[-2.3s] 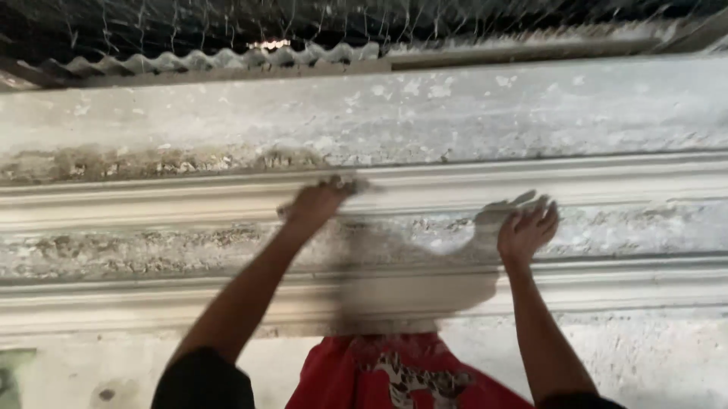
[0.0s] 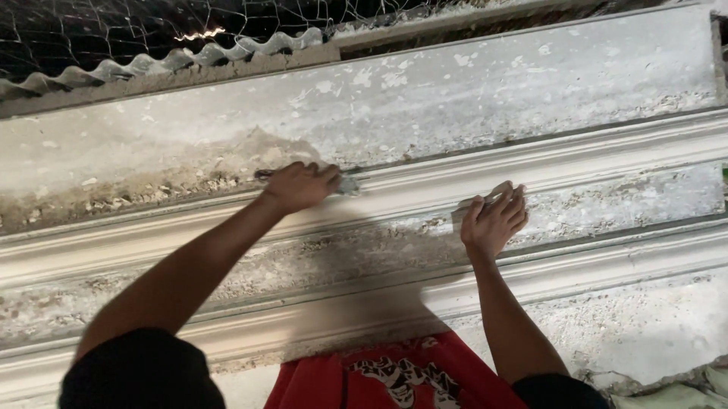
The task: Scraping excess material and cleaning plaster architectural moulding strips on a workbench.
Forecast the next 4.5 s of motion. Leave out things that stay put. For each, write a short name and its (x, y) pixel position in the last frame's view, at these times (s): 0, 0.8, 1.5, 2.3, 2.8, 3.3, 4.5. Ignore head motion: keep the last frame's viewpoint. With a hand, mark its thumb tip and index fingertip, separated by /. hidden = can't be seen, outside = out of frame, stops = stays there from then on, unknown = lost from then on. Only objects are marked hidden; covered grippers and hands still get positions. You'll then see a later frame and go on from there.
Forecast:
plaster-covered metal scraper knife: (324, 180) (377, 172) (393, 171) (417, 170) (457, 170) (475, 177) (514, 166)
small flat grey scraping piece: (494, 198) (497, 196) (498, 199) (495, 203) (508, 206) (618, 180) (702, 182)
left hand: (322, 187)/(334, 181) (380, 178)/(384, 174) (396, 177)/(399, 173) (418, 172)/(427, 167) (453, 173)/(463, 169) (482, 177)/(484, 174) (513, 173)/(522, 167)
right hand: (478, 201)/(510, 185) (479, 201)/(512, 186) (478, 204)/(511, 191) (476, 203)/(510, 190) (486, 208)/(522, 196) (617, 189)/(630, 170) (719, 168)/outside

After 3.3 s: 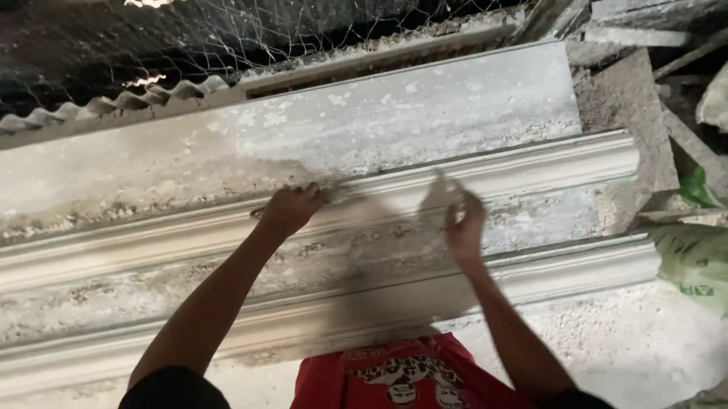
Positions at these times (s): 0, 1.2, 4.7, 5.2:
plaster-covered metal scraper knife: (312, 199) (359, 186) (457, 181) (473, 175)
small flat grey scraping piece: (448, 195) (535, 193) (532, 206) (535, 210)
left hand: (319, 199)/(321, 196) (357, 193)/(368, 188) (454, 187)/(456, 187) (463, 160)/(458, 165)
right hand: (449, 204)/(457, 186) (547, 179)/(562, 158) (540, 195)/(557, 173) (544, 198)/(563, 174)

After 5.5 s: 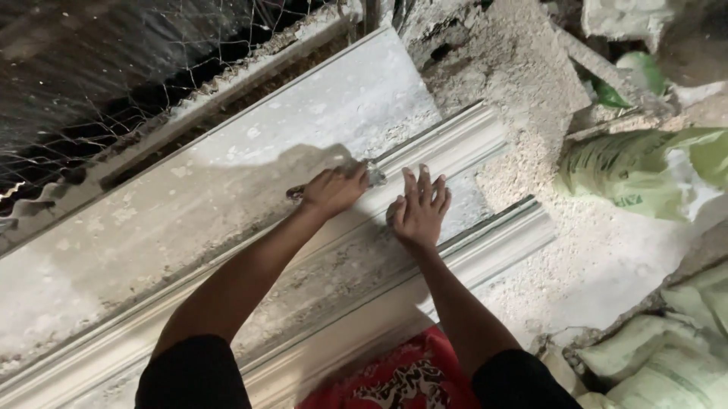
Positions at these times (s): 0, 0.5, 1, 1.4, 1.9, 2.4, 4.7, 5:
plaster-covered metal scraper knife: (351, 181) (356, 169) (345, 183) (356, 175) (376, 166) (394, 155) (417, 148) (421, 147)
small flat grey scraping piece: (395, 211) (415, 200) (433, 189) (436, 185) (438, 186) (436, 185) hidden hidden
left hand: (347, 182)/(351, 176) (334, 157)/(343, 158) (359, 180)/(356, 178) (366, 167)/(360, 171) (362, 159)/(365, 155) (384, 146)/(396, 145) (418, 148)/(422, 145) (421, 146)/(422, 149)
right hand: (399, 198)/(405, 169) (412, 191)/(418, 165) (436, 182)/(450, 153) (439, 175)/(456, 145) (441, 178)/(460, 147) (441, 178)/(458, 148) (438, 181)/(452, 151) (437, 181)/(451, 151)

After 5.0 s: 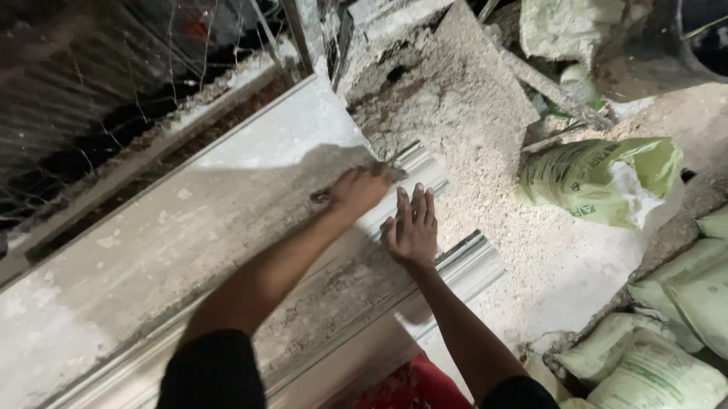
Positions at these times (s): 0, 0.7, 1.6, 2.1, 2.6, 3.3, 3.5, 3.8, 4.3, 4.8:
plaster-covered metal scraper knife: (373, 181) (385, 171) (384, 167) (318, 307) outside outside outside outside outside outside
left hand: (373, 181)/(374, 182) (385, 170)/(387, 175) (403, 163)/(396, 175) (317, 316)/(320, 288) outside outside outside outside outside outside
right hand: (389, 218)/(399, 186) (390, 217)/(401, 186) (386, 222)/(398, 191) (454, 234)/(466, 223) (222, 364)/(223, 349) outside outside outside outside outside

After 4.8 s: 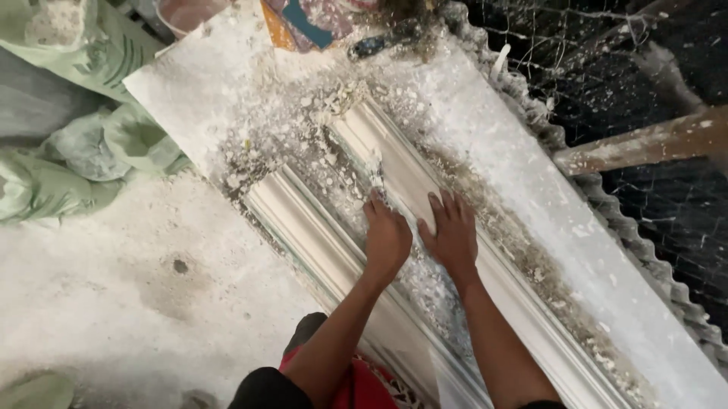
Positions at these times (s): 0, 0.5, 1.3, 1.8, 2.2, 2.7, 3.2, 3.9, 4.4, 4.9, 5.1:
plaster-covered metal scraper knife: (378, 185) (388, 184) (368, 156) (366, 149) (369, 157) (358, 149) (341, 130) (336, 230) (339, 157) (333, 125) (328, 122)
left hand: (400, 217)/(378, 191) (407, 211)/(385, 188) (395, 189)/(371, 168) (390, 181)/(367, 160) (385, 188)/(363, 166) (380, 178)/(357, 157) (365, 160)/(340, 142) (346, 241)/(332, 219) (314, 160)/(321, 148) (310, 116)/(319, 110) (302, 113)/(314, 106)
right hand: (421, 221)/(431, 193) (426, 221)/(437, 194) (425, 220)/(437, 194) (425, 219)/(437, 194) (426, 220)/(437, 194) (425, 219)/(436, 192) (424, 218)/(435, 191) (421, 217)/(435, 190) (430, 236)/(455, 218) (428, 303)/(452, 299) (424, 305)/(450, 297)

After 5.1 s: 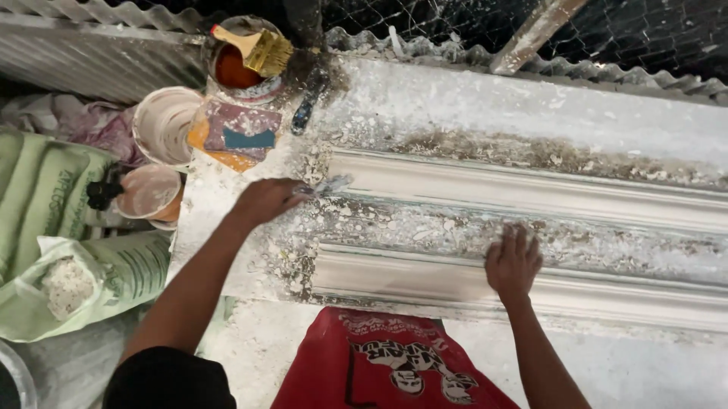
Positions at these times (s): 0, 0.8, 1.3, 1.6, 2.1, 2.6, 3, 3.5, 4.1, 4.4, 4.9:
plaster-covered metal scraper knife: (322, 187) (339, 190) (363, 195) (359, 195) (385, 197) (365, 195) (400, 197) (394, 195) (407, 210) (398, 205) (420, 210)
left hand: (302, 198)/(302, 186) (323, 202)/(320, 191) (344, 205)/(341, 193) (344, 207)/(342, 195) (369, 206)/(366, 195) (357, 206)/(352, 197) (387, 205)/(382, 195) (391, 221)/(381, 213) (387, 223)/(394, 208) (378, 222)/(388, 209) (399, 225)/(405, 217)
right hand: (497, 247)/(509, 225) (493, 241)/(512, 225) (489, 242)/(508, 224) (487, 242)/(507, 223) (486, 240)/(505, 221) (484, 241)/(505, 224) (481, 239)/(502, 221) (528, 247)/(545, 226) (535, 248)/(557, 228) stops

